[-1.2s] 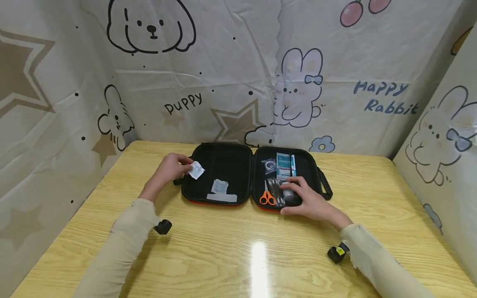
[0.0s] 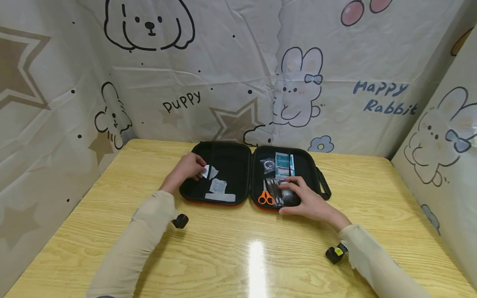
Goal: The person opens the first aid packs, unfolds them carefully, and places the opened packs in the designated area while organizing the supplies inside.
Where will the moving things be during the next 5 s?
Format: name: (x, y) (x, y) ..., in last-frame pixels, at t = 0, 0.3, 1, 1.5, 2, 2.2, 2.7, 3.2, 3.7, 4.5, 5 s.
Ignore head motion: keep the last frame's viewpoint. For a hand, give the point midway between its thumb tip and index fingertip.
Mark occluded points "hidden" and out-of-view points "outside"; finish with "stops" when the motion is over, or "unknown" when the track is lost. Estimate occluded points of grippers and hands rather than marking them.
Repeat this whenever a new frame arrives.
small white wipe packet: (210, 172) (214, 173) (221, 173) stops
orange-handled scissors: (265, 194) (265, 194) (265, 194) (265, 194) (265, 194) (265, 194) (268, 196) (269, 191) (269, 189) (266, 176) (229, 153)
left hand: (207, 168) (209, 168) (209, 162) (232, 163) (256, 182) (262, 190) (265, 199) (266, 194) (268, 193) (261, 179) (226, 158)

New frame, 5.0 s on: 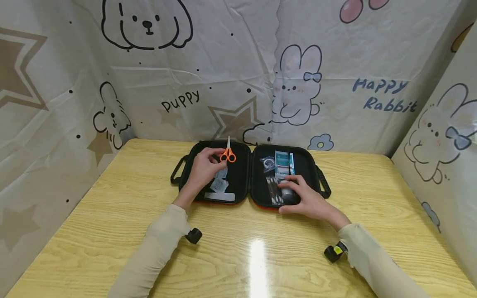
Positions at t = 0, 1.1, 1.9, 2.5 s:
orange-handled scissors: (228, 152) (201, 152) (204, 158) (216, 159)
left hand: (226, 157) (201, 155) (203, 158) (212, 159)

